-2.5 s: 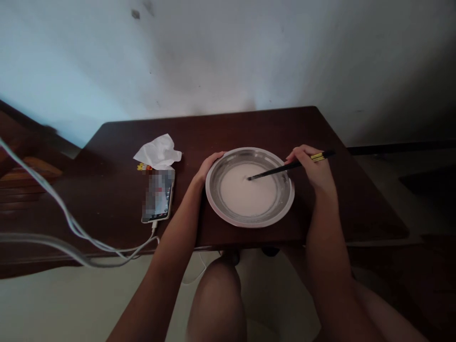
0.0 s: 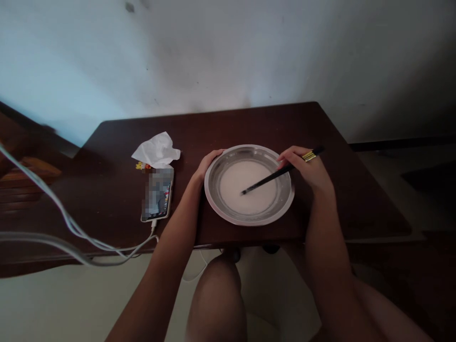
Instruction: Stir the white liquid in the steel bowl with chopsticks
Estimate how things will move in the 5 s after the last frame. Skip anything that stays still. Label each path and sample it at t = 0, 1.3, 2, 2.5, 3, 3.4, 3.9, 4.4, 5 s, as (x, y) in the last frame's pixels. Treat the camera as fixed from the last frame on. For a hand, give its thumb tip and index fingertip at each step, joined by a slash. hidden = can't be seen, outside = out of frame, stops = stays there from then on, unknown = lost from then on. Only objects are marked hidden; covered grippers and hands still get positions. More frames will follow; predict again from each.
black chopsticks with gold bands: (283, 171) (291, 165) (287, 171) (294, 165) (284, 169) (290, 162) (287, 172) (295, 165) (295, 165)
right hand: (285, 152)/(281, 161) (291, 149)/(285, 158) (287, 151)/(283, 160) (293, 147)/(286, 158) (286, 153)/(282, 161) (294, 146)/(290, 157) (288, 150)/(285, 162) (294, 145)/(289, 158) (293, 147)/(289, 159)

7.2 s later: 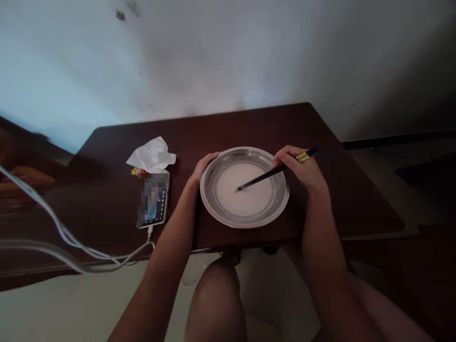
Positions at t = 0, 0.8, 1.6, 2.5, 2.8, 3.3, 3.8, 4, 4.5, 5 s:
black chopsticks with gold bands: (278, 169) (282, 172) (285, 165) (287, 167) (286, 167) (282, 164) (278, 171) (287, 167) (278, 166) (281, 171)

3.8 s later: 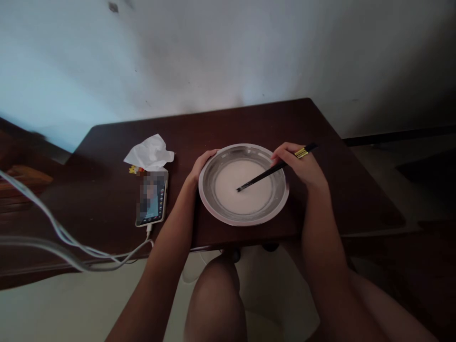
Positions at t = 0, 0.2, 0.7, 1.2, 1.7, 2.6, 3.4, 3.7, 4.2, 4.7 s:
black chopsticks with gold bands: (277, 167) (286, 163) (276, 163) (280, 168) (282, 161) (281, 161) (275, 168) (276, 168) (282, 166) (278, 164)

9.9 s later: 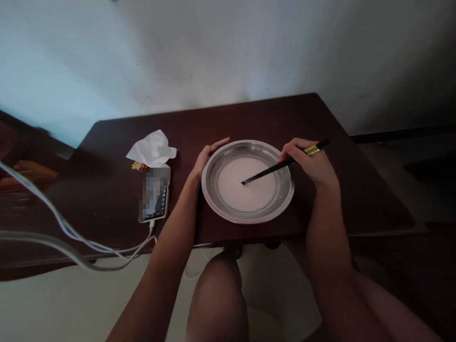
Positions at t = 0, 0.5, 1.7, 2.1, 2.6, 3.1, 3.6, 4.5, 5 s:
left hand: (216, 145)/(229, 140) (216, 144)/(228, 138) (218, 141)/(223, 133) (210, 137)/(224, 134) (213, 140)/(222, 133) (214, 139)/(223, 134) (212, 139)/(225, 138) (211, 141)/(224, 139) (211, 139)/(226, 143)

